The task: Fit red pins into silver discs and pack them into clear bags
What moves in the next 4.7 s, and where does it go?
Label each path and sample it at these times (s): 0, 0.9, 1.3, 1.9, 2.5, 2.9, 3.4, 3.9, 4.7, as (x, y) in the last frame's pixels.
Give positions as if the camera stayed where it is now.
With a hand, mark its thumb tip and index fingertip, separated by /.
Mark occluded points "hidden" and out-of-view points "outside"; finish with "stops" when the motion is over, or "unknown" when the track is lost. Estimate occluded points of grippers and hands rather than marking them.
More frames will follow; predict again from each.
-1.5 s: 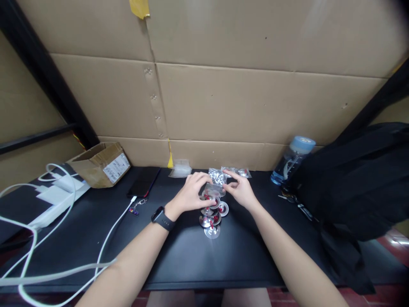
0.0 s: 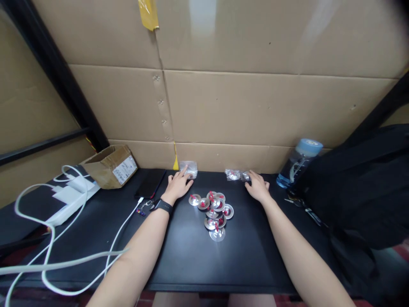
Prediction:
clear plastic bag: (245, 177) (220, 187) (218, 195) (218, 184) (219, 184) (219, 189) (218, 184) (186, 170) (189, 168)
left hand: (192, 181)/(193, 178) (211, 185)/(213, 177) (219, 201)/(221, 193) (216, 186)/(214, 182) (211, 182)/(206, 179) (215, 190)/(217, 175) (219, 196)/(220, 195) (184, 178)/(187, 177) (192, 182)/(194, 177)
right hand: (247, 182)/(245, 174) (227, 185)/(223, 179) (224, 187)/(220, 186) (224, 189)/(225, 178) (225, 187)/(227, 184) (224, 193)/(221, 176) (222, 193)/(221, 174) (228, 188)/(228, 176) (234, 189)/(233, 179)

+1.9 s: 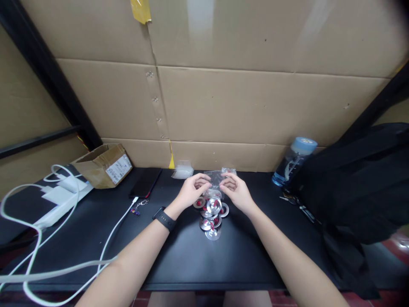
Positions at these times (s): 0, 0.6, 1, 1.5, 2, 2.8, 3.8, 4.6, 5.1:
clear plastic bag: (214, 183) (215, 183) (214, 188) (214, 183) (182, 169) (185, 167) hidden hidden hidden
clear plastic bag: (228, 171) (228, 171) (228, 171) (228, 171) (228, 171) (228, 171) (225, 180) (213, 190) (215, 183)
left hand: (212, 185)/(210, 181) (207, 181)/(202, 178) (211, 189)/(213, 174) (214, 195)/(216, 194) (180, 177)/(183, 176) (188, 181)/(190, 176) (197, 177)/(198, 180) (211, 207)/(216, 188) (212, 189)/(212, 187)
right hand: (219, 188)/(221, 177) (221, 186)/(223, 183) (220, 192)/(217, 175) (218, 192)/(217, 173) (225, 187)/(224, 175) (230, 188)/(230, 178) (228, 179)/(226, 179) (219, 185)/(218, 187) (219, 189)/(221, 177)

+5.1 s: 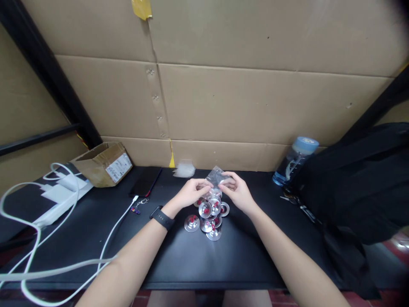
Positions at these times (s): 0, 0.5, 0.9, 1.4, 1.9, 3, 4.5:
clear plastic bag: (215, 182) (216, 183) (218, 183) (181, 175) (182, 174) (187, 167) hidden
silver disc: (192, 223) (192, 223) (192, 223) (192, 223) (192, 223) (192, 223) (218, 190)
red pin: hidden hidden hidden hidden hidden (193, 221) (215, 186)
left hand: (213, 188)/(213, 186) (212, 187)/(213, 180) (217, 200)/(221, 188) (178, 178)/(181, 179) (178, 181)/(182, 180) (191, 181)/(191, 176) (215, 188)/(215, 187)
right hand: (219, 188)/(222, 176) (222, 185)/(221, 181) (224, 184)/(222, 172) (222, 186)/(220, 176) (221, 188)/(218, 182) (220, 191)/(216, 184) (219, 184)/(217, 187)

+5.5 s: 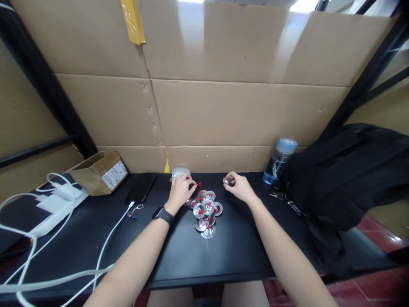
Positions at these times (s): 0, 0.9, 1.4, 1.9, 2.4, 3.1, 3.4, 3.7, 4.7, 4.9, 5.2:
silver disc: (228, 181) (234, 183) (238, 185) (238, 185) (238, 185) hidden hidden hidden hidden hidden hidden
silver disc: hidden (185, 199) (204, 193) (207, 185) (207, 185) (241, 185) (240, 186) (238, 185) hidden hidden hidden
silver disc: (199, 211) (199, 211) (199, 211) (199, 211) (199, 211) (199, 211) (199, 211) (197, 210) (218, 184) (237, 179) (240, 186)
red pin: hidden hidden hidden hidden hidden (199, 210) (199, 211) (200, 205) (203, 188) (198, 186) (202, 186)
left hand: (197, 184)/(197, 185) (184, 194)/(185, 198) (203, 190)/(205, 185) (196, 183)/(197, 179) (202, 186)/(202, 183) (199, 183)/(199, 185) (202, 205)/(199, 204) (200, 215)/(198, 214) (202, 189)/(202, 190) (196, 186)/(195, 186) (200, 186)/(200, 186)
right hand: (225, 186)/(226, 180) (229, 186)/(226, 183) (202, 202)/(203, 196) (206, 195)/(211, 185) (208, 193)/(214, 180) (240, 191)/(238, 184) (239, 189)/(237, 185) (233, 188)/(230, 183) (217, 191)/(215, 180) (233, 184)/(232, 178) (239, 189)/(237, 184)

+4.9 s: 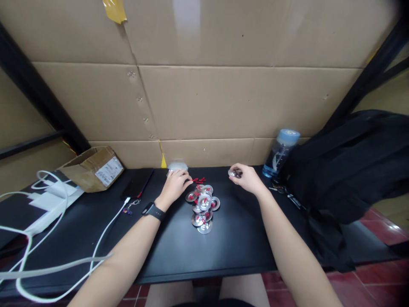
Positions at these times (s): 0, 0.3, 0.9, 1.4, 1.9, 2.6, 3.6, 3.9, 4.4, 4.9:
silver disc: (234, 173) (238, 180) (235, 181) (233, 181) (233, 181) (233, 181) hidden hidden hidden hidden
silver disc: hidden hidden hidden (207, 199) (201, 191) (203, 188) (234, 181) stops
silver disc: hidden hidden hidden hidden hidden hidden (205, 201) (205, 201) (206, 200) (204, 190)
red pin: hidden hidden hidden hidden hidden (202, 185) (181, 191) (183, 189) hidden hidden
left hand: (193, 181)/(192, 181) (197, 181)/(197, 181) (197, 180)/(200, 182) (182, 190)/(183, 193) (196, 191)/(197, 191) (199, 188)/(201, 189) (177, 187)/(177, 191) (180, 191)/(181, 190) (179, 190)/(181, 191) (199, 197)/(201, 196)
right hand: (230, 178)/(229, 172) (237, 183)/(235, 178) (235, 185)/(231, 182) (206, 204)/(201, 201) (205, 187)/(205, 190) (200, 197)/(204, 186) (234, 186)/(232, 179) (234, 185)/(233, 181) (214, 201)/(207, 199) (205, 196)/(201, 200)

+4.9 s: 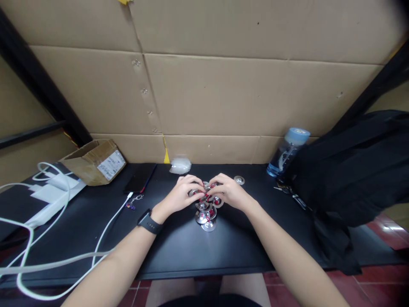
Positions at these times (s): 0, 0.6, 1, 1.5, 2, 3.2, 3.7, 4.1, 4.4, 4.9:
silver disc: (208, 188) (221, 180) (241, 178) (240, 179) hidden hidden hidden hidden hidden hidden
silver disc: (195, 194) (195, 194) (195, 194) (195, 194) (197, 194) (240, 179) stops
red pin: (204, 189) (191, 183) (186, 184) hidden hidden hidden hidden hidden hidden hidden
red pin: hidden hidden (195, 194) (195, 194) (198, 194) (187, 185) hidden hidden hidden hidden
left hand: (203, 194)/(205, 193) (189, 182)/(187, 184) (184, 184)/(182, 185) (192, 191)/(192, 190) (196, 195)/(196, 194) (184, 183)/(183, 184) (202, 195)/(201, 192) (200, 191)/(199, 192) (199, 185)/(200, 186) (200, 187)/(201, 188)
right hand: (210, 194)/(206, 197) (224, 180)/(222, 181) (246, 175)/(242, 174) (240, 180)/(238, 178) (233, 178)/(230, 176) (239, 181)/(240, 176) (234, 180)/(234, 176) (218, 186)/(215, 183) (202, 202)/(203, 187) (201, 203)/(203, 189)

